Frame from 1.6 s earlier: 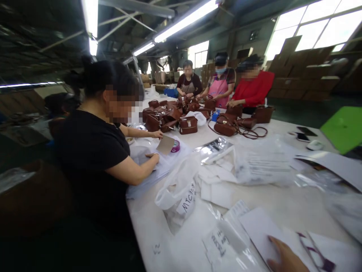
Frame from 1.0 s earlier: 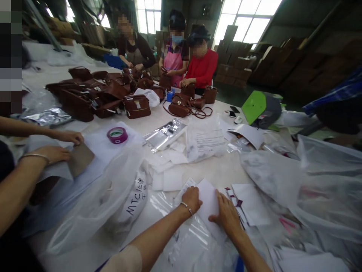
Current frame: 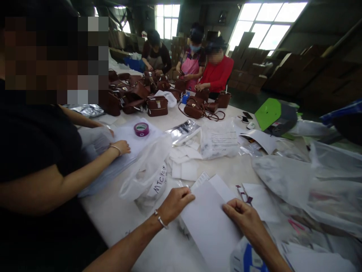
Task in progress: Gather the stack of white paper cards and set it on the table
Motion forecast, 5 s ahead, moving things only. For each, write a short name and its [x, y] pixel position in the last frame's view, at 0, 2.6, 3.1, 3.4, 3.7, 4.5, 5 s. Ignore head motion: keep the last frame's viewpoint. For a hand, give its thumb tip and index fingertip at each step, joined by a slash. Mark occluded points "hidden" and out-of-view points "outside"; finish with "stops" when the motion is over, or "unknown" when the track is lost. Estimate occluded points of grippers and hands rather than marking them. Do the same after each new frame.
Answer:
white paper card: [209, 223] hidden [301, 265] outside outside outside outside
thick stack of white paper cards: [320, 259] [320, 259] [320, 259] [320, 259] outside outside outside
right hand: [223, 204]/[228, 213] outside outside outside unknown

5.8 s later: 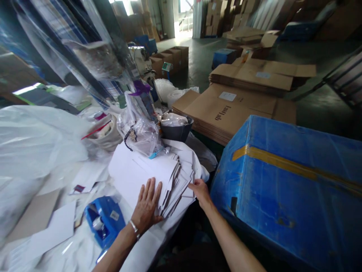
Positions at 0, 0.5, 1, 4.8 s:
thick stack of white paper cards: [158, 179] [158, 179] [164, 188] [157, 171]
left hand: [167, 219]/[160, 184] [157, 213]/[158, 184] [161, 222]/[157, 188] [232, 246]/[232, 240]
right hand: [188, 184]/[192, 183] [183, 185]/[182, 180] [185, 209]/[184, 206] [191, 191]/[187, 196]

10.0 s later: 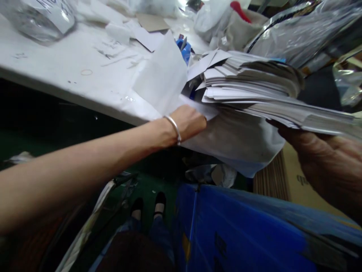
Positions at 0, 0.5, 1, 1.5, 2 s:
thick stack of white paper cards: hidden [260, 91] [256, 100] [228, 98] [222, 89]
white paper card: hidden [202, 148] [194, 141] [183, 146] [181, 146]

